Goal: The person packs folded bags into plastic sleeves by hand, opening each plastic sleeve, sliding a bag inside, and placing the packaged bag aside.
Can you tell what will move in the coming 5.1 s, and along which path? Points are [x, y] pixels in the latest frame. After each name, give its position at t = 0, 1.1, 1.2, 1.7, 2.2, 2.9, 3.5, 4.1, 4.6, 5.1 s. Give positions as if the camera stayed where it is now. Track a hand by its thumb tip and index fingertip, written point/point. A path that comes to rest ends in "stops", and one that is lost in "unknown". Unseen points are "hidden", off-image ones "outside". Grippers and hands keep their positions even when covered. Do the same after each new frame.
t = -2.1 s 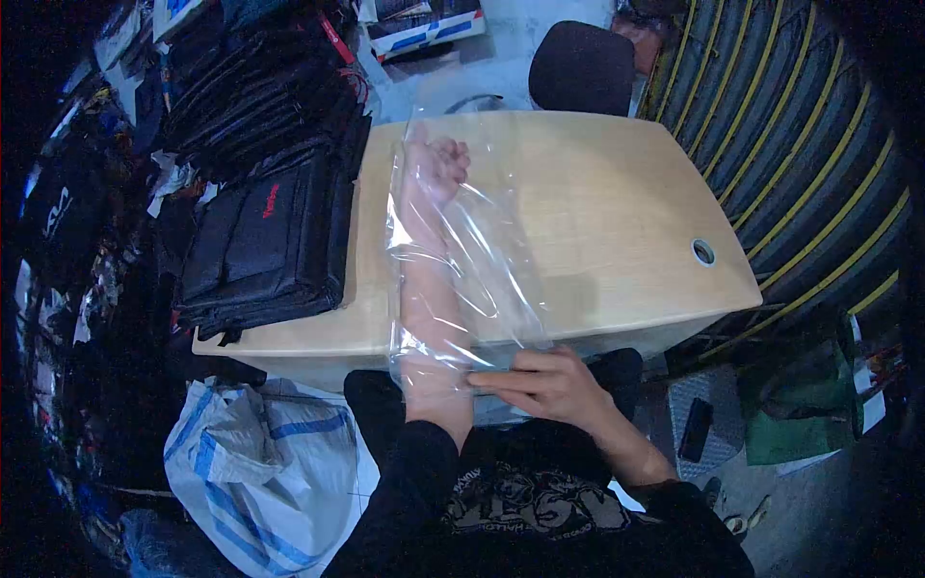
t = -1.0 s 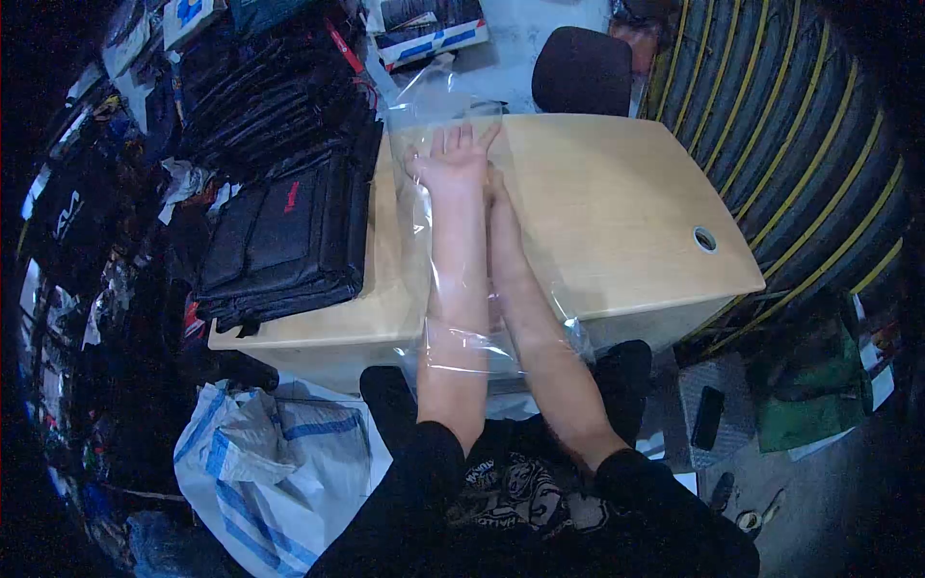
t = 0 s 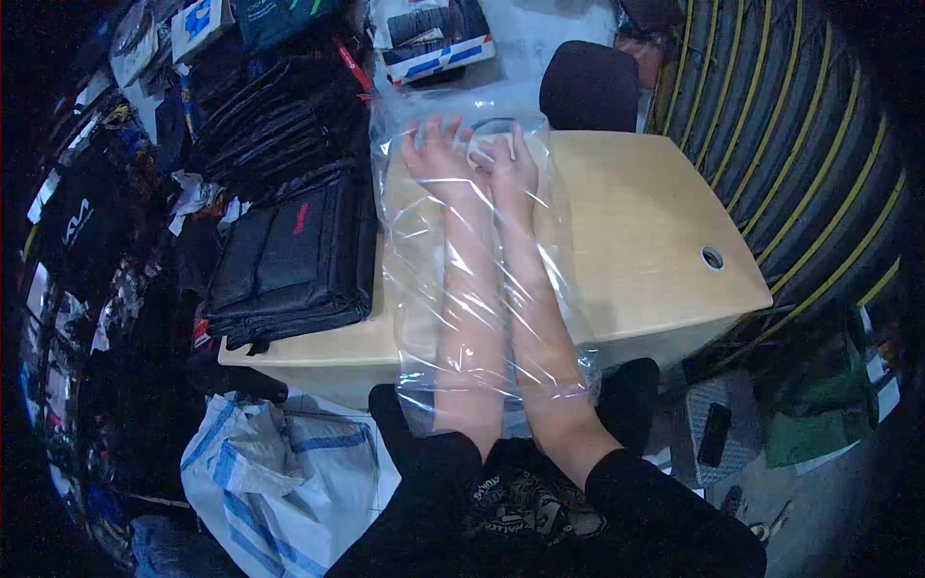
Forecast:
clear plastic sleeve: [484, 263] [500, 277] [495, 270] [510, 255] [492, 215] [465, 237] stops
black ViewSonic laptop bag: [289, 257] [289, 257] [289, 257] [289, 257] [289, 257] [285, 260] [270, 317] [264, 376] [261, 381] [250, 352]
left hand: [427, 122]/[412, 121] [404, 165]/[420, 167] [399, 166]/[415, 165] [453, 168]/[464, 168] [535, 339]/[540, 304] [268, 340]/[268, 335] [252, 357]/[227, 362] [240, 449]/[204, 433] [209, 444]/[195, 435] [233, 431]/[188, 437]
right hand: [495, 142]/[519, 129] [497, 185]/[524, 171] [488, 225]/[519, 199] [510, 225]/[566, 193] [479, 205]/[506, 171] [320, 316]/[300, 274] [294, 350]/[290, 299] [256, 359]/[247, 315] [266, 359]/[269, 330] [271, 381]/[299, 331]

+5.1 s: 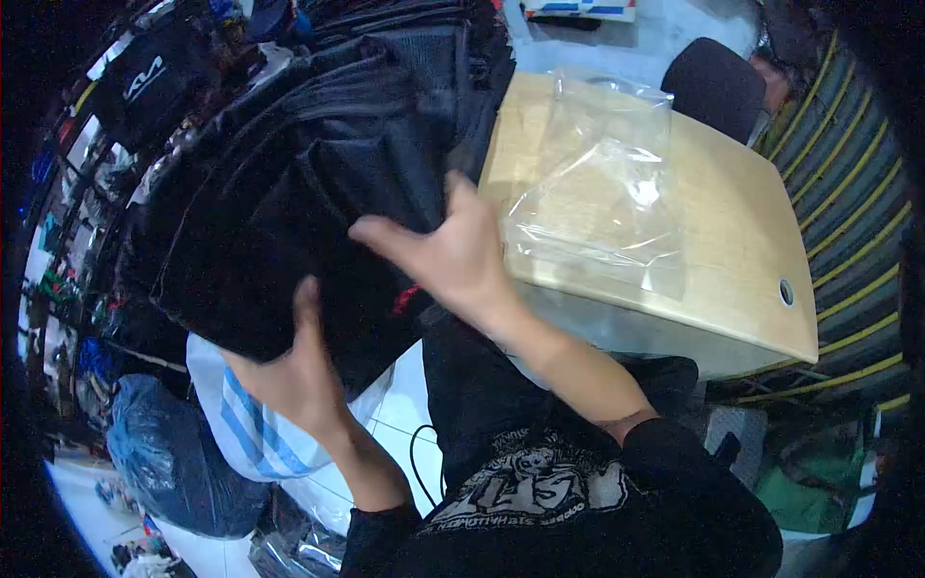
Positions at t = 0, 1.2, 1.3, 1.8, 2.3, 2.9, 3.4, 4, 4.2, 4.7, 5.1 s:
clear plastic sleeve: [604, 173] [604, 173] [604, 173] [616, 175] [630, 167] [635, 164] [651, 174] [646, 183] [644, 189] [657, 201] [690, 196]
black ViewSonic laptop bag: [325, 210] [468, 142] [618, 145] [772, 332] [648, 355] [691, 325] [704, 330] [669, 297] [652, 298] [642, 300] [659, 298]
left hand: [294, 282]/[227, 279] [273, 258]/[264, 215] [456, 231]/[445, 195] [567, 251]/[561, 244] [602, 222]/[606, 212] [616, 239]/[624, 219] [664, 275]/[690, 257] [656, 295]/[675, 279] [648, 298]/[658, 286] [639, 301]/[651, 290] [637, 285]/[656, 274]
right hand: [368, 232]/[417, 189] [539, 90]/[519, 62] [726, 42]/[704, 34] [789, 372]/[803, 299] [681, 416]/[684, 360] [698, 345]/[699, 299] [692, 313]/[719, 304] [698, 238]/[694, 248] [696, 246]/[715, 255] [703, 296]/[693, 275] [727, 340]/[705, 319]

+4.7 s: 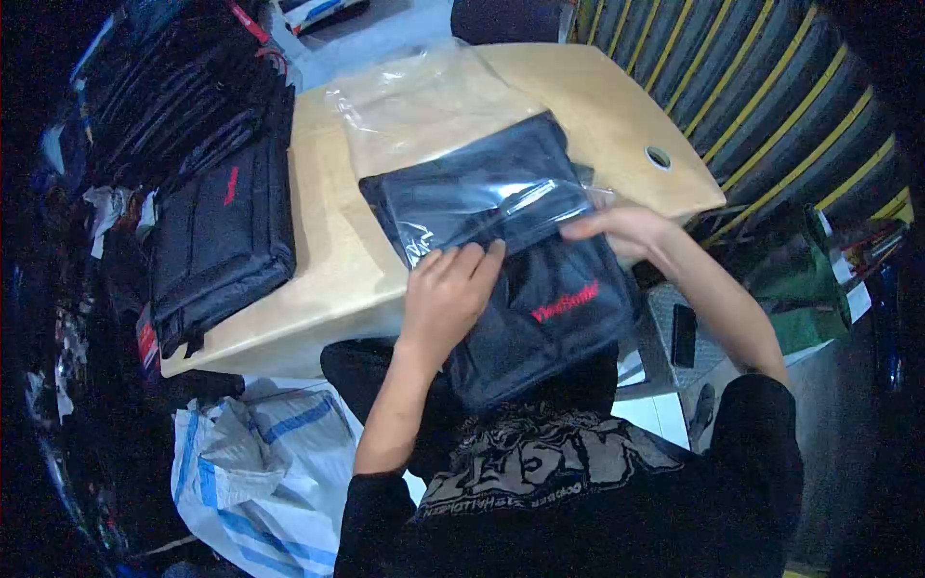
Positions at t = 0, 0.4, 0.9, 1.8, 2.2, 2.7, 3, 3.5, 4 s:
clear plastic sleeve: [460, 156] [493, 120] [526, 118] [542, 137] [554, 132] [516, 151] [505, 161] [519, 179] [522, 169]
black ViewSonic laptop bag: [503, 257] [513, 249] [538, 241] [542, 221] [517, 193] [501, 181] [499, 177] [505, 153] [502, 147]
left hand: [491, 268]/[498, 252] [480, 255]/[493, 233] [508, 253]/[523, 234] [627, 190]/[641, 175] [625, 179]/[631, 170] [608, 209]/[625, 189] [611, 253]/[631, 224] [642, 330]/[651, 307] [636, 309]/[657, 272]
right hand: [559, 224]/[541, 206] [608, 258]/[575, 245] [620, 270]/[606, 268] [613, 257]/[611, 237] [595, 220]/[611, 189] [578, 199]/[562, 197] [574, 190]/[545, 202] [538, 163]/[522, 160] [539, 174]/[528, 156]

